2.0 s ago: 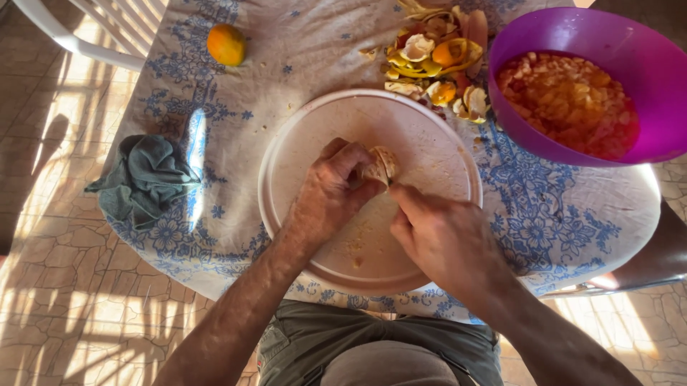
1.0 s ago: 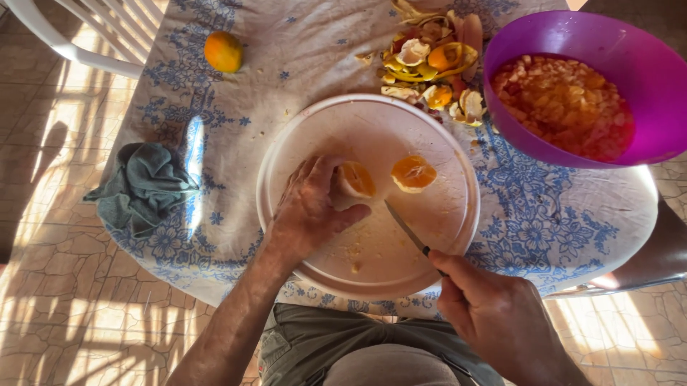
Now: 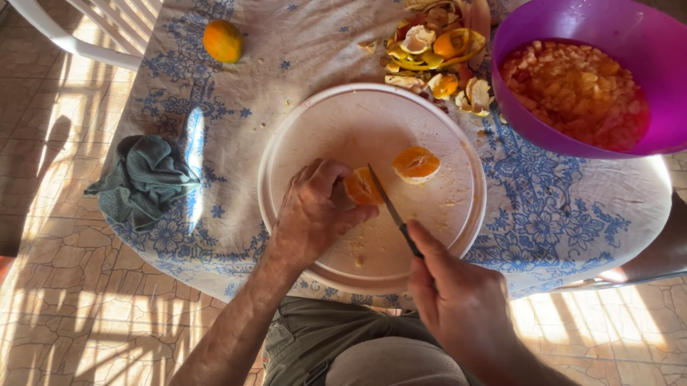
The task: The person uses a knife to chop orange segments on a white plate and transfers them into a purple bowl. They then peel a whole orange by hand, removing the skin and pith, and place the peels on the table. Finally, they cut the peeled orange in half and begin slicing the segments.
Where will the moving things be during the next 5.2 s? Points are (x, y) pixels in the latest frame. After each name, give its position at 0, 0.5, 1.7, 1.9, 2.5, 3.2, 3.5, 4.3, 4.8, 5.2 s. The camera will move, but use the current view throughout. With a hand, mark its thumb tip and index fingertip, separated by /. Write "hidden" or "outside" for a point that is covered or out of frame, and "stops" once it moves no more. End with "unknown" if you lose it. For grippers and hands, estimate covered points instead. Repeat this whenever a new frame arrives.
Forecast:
black-handled knife: (398, 220) (393, 217) (393, 229) (396, 226) (382, 220) (365, 195) (380, 225) (389, 230) (375, 218) (357, 198)
left hand: (373, 215)/(349, 178) (372, 214)/(357, 175) (370, 209)/(353, 180) (372, 212)/(355, 180) (365, 214)/(351, 182) (364, 209)/(356, 194) (362, 209)/(352, 197) (357, 208)/(352, 194) (356, 208)/(351, 200) (355, 206)/(353, 200)
right hand: (418, 265)/(413, 227) (415, 261)/(405, 227) (416, 278)/(405, 240) (418, 271)/(407, 234) (407, 261)/(394, 229) (387, 237)/(373, 208) (401, 270)/(391, 233) (415, 273)/(402, 241) (401, 261)/(386, 226) (386, 240)/(371, 211)

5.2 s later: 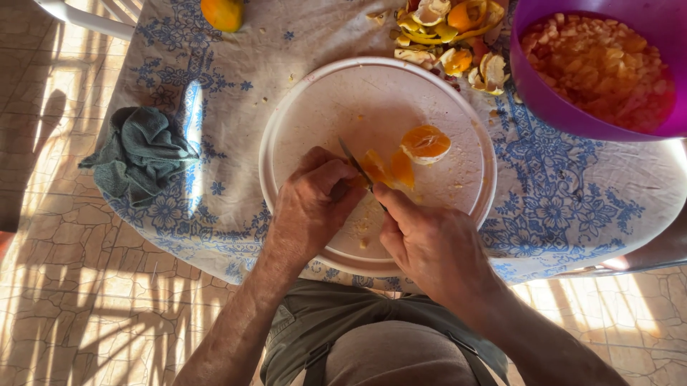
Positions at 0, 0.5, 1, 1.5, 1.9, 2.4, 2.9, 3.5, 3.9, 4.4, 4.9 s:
black-handled knife: (364, 176) (356, 177) (346, 176) (382, 220) (411, 233) (451, 216) (464, 232) (460, 228) (463, 223) (476, 210) (468, 171)
peeled orange half: (368, 173) (366, 171) (364, 171) (365, 174) (364, 171) (372, 169) (390, 171) (395, 179) (393, 179) stops
left hand: (361, 184)/(360, 178) (356, 185)/(355, 182) (355, 186)/(348, 186) (342, 181)/(341, 177) (333, 186)/(338, 177) (390, 192)/(359, 168) (406, 183)/(380, 161) (405, 191)/(397, 156) (399, 194)/(392, 153) (382, 183)/(382, 156) (377, 184)/(379, 170)
right hand: (393, 221)/(379, 189) (384, 232)/(374, 193) (380, 232)/(368, 190) (411, 270)/(398, 230) (440, 271)/(422, 238) (471, 261)/(458, 226) (491, 278)/(476, 239) (475, 271)/(463, 235) (473, 278)/(466, 236) (497, 252)/(481, 220) (478, 198)/(470, 168)

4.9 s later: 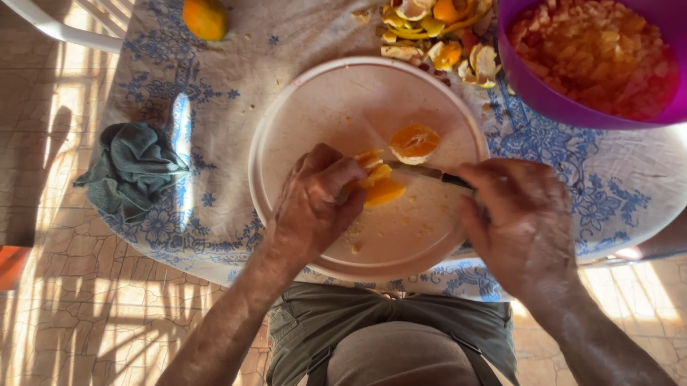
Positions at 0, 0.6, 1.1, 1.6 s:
peeled orange half: (375, 178) (356, 174) (340, 166) (334, 165)
left hand: (361, 188)/(362, 174) (344, 172)/(342, 180) (325, 161)/(333, 168) (324, 165)/(328, 172)
right hand: (465, 197)/(454, 167) (374, 183)/(369, 166) (338, 176)/(346, 166) (345, 167)/(345, 175)

